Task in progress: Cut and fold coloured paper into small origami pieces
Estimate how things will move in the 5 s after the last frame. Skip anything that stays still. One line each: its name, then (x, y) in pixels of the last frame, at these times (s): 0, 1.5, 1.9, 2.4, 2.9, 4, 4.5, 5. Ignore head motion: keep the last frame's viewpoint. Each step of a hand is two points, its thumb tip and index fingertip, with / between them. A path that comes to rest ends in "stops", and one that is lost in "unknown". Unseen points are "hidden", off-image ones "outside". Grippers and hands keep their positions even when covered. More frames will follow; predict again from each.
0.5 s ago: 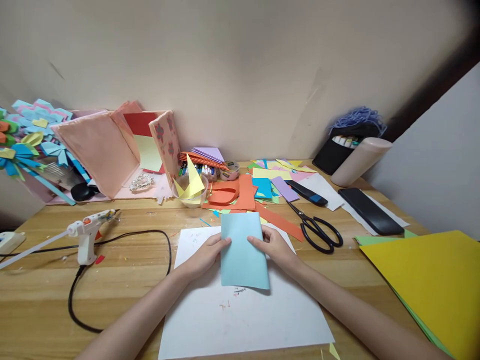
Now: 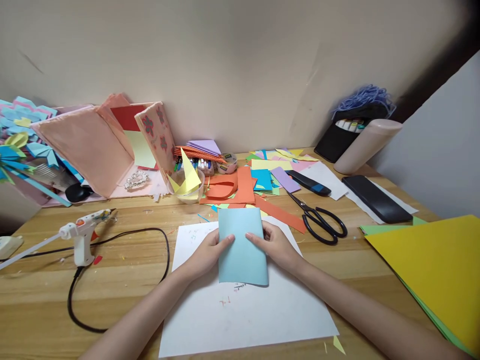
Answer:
light blue folded paper: (242, 247) (242, 255) (241, 248) (239, 243) (235, 238) (233, 215) (236, 208) (235, 208)
left hand: (234, 235)/(241, 230) (238, 243)/(239, 242) (237, 239)/(237, 237) (236, 234)/(234, 237) (229, 230)/(229, 231) (212, 222)/(204, 205) unknown
right hand: (249, 233)/(247, 232) (255, 222)/(258, 230) (254, 229)/(252, 236) (251, 237)/(245, 237) (250, 239)/(247, 243) (251, 234)/(264, 249) (253, 230)/(262, 247) unknown

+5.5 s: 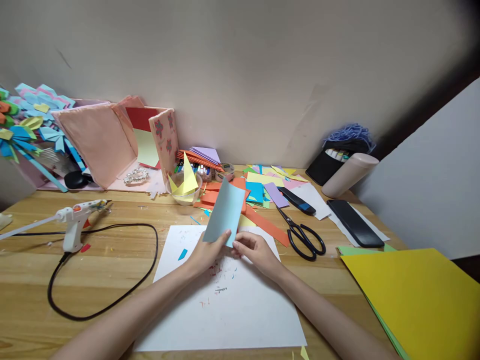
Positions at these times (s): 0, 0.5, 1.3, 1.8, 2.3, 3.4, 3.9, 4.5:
light blue folded paper: (226, 212) (236, 213) (243, 218) (238, 214) (239, 214) (225, 228) (229, 234) (231, 235)
left hand: (232, 234)/(234, 241) (232, 240)/(228, 251) (229, 237)/(228, 250) (230, 237)/(227, 250) (230, 239)/(227, 254) (227, 233)/(236, 252) (229, 233)/(230, 243) (232, 241)/(229, 245)
right hand: (235, 242)/(235, 248) (236, 239)/(238, 241) (237, 242)/(237, 246) (250, 224)/(253, 228) (277, 206)/(275, 208) (247, 243)/(243, 249) (231, 276)/(236, 243) (231, 257)/(237, 254)

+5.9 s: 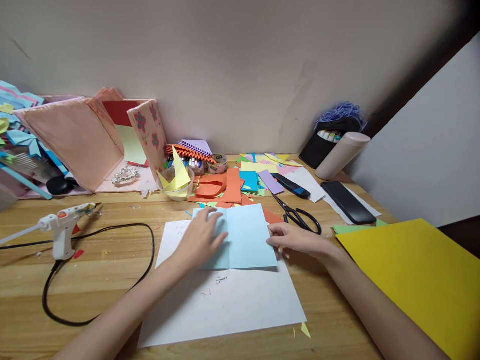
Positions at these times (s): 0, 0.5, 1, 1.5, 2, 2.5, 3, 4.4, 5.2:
light blue folded paper: (236, 237) (237, 238) (236, 239) (236, 239) (236, 237) (237, 227) (240, 227) (248, 222) (247, 210)
left hand: (223, 234)/(221, 220) (230, 228)/(230, 212) stops
right hand: (266, 241)/(273, 243) (259, 209)/(267, 219) (261, 216)/(268, 226) (259, 217)/(269, 228) (260, 223)/(270, 231) (259, 214)/(272, 224) (259, 224)/(269, 232) (258, 227)/(263, 234) (256, 216)/(264, 224)

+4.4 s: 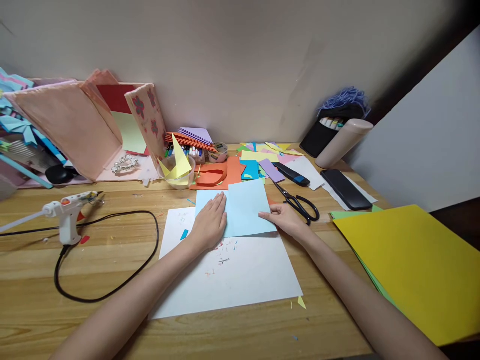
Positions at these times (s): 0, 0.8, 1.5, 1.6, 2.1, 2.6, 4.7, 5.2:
light blue folded paper: (248, 209) (247, 197) (249, 197) (252, 198) (263, 196) (245, 196) (238, 208) (238, 212)
right hand: (258, 213)/(263, 220) (256, 203)/(264, 210) (255, 209)/(259, 213) (257, 210)/(261, 214) (266, 212)/(269, 217) (255, 209)/(250, 212) unknown

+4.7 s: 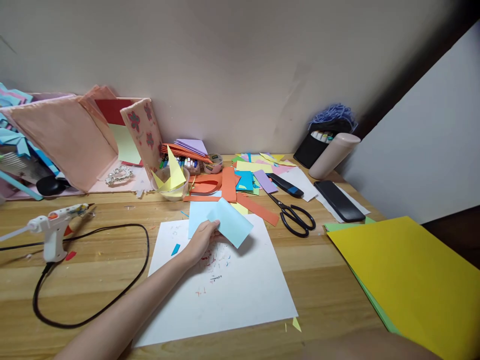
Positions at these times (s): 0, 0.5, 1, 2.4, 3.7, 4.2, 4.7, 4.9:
light blue folded paper: (231, 222) (231, 226) (235, 232) (232, 240) (233, 240) (233, 240) (231, 236) (230, 237)
left hand: (222, 220)/(223, 232) (223, 222)/(219, 232) (224, 225)/(219, 237) (226, 224)/(230, 232) (228, 229)/(226, 238) (229, 228)/(226, 238) (227, 225)/(226, 235) (226, 223)/(226, 232)

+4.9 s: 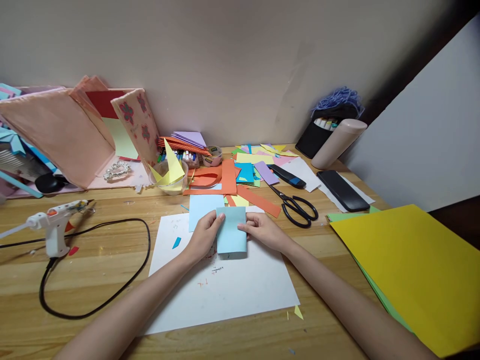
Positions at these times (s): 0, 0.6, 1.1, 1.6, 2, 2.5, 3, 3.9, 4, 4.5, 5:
light blue folded paper: (231, 229) (229, 230) (227, 228) (226, 224) (226, 217) (237, 212) (238, 216) (238, 218) (236, 225) (236, 221) (235, 221)
left hand: (226, 215)/(226, 225) (225, 216)/(222, 225) (222, 213)/(217, 224) (221, 210)/(220, 219) (223, 212)/(220, 215) (235, 225)/(228, 222) (224, 217)/(218, 205) (226, 219)/(223, 214) (229, 222)/(226, 222) (226, 221)/(218, 234) (228, 219)/(220, 235)
right hand: (238, 225)/(238, 228) (237, 231)/(246, 232) (236, 231)/(245, 234) (236, 234)/(245, 235) (236, 230)/(244, 232) (249, 208)/(251, 213) (252, 210)/(252, 215) (248, 213)/(257, 219) (247, 216)/(255, 222) (230, 237)/(231, 233) (235, 220)/(236, 231)

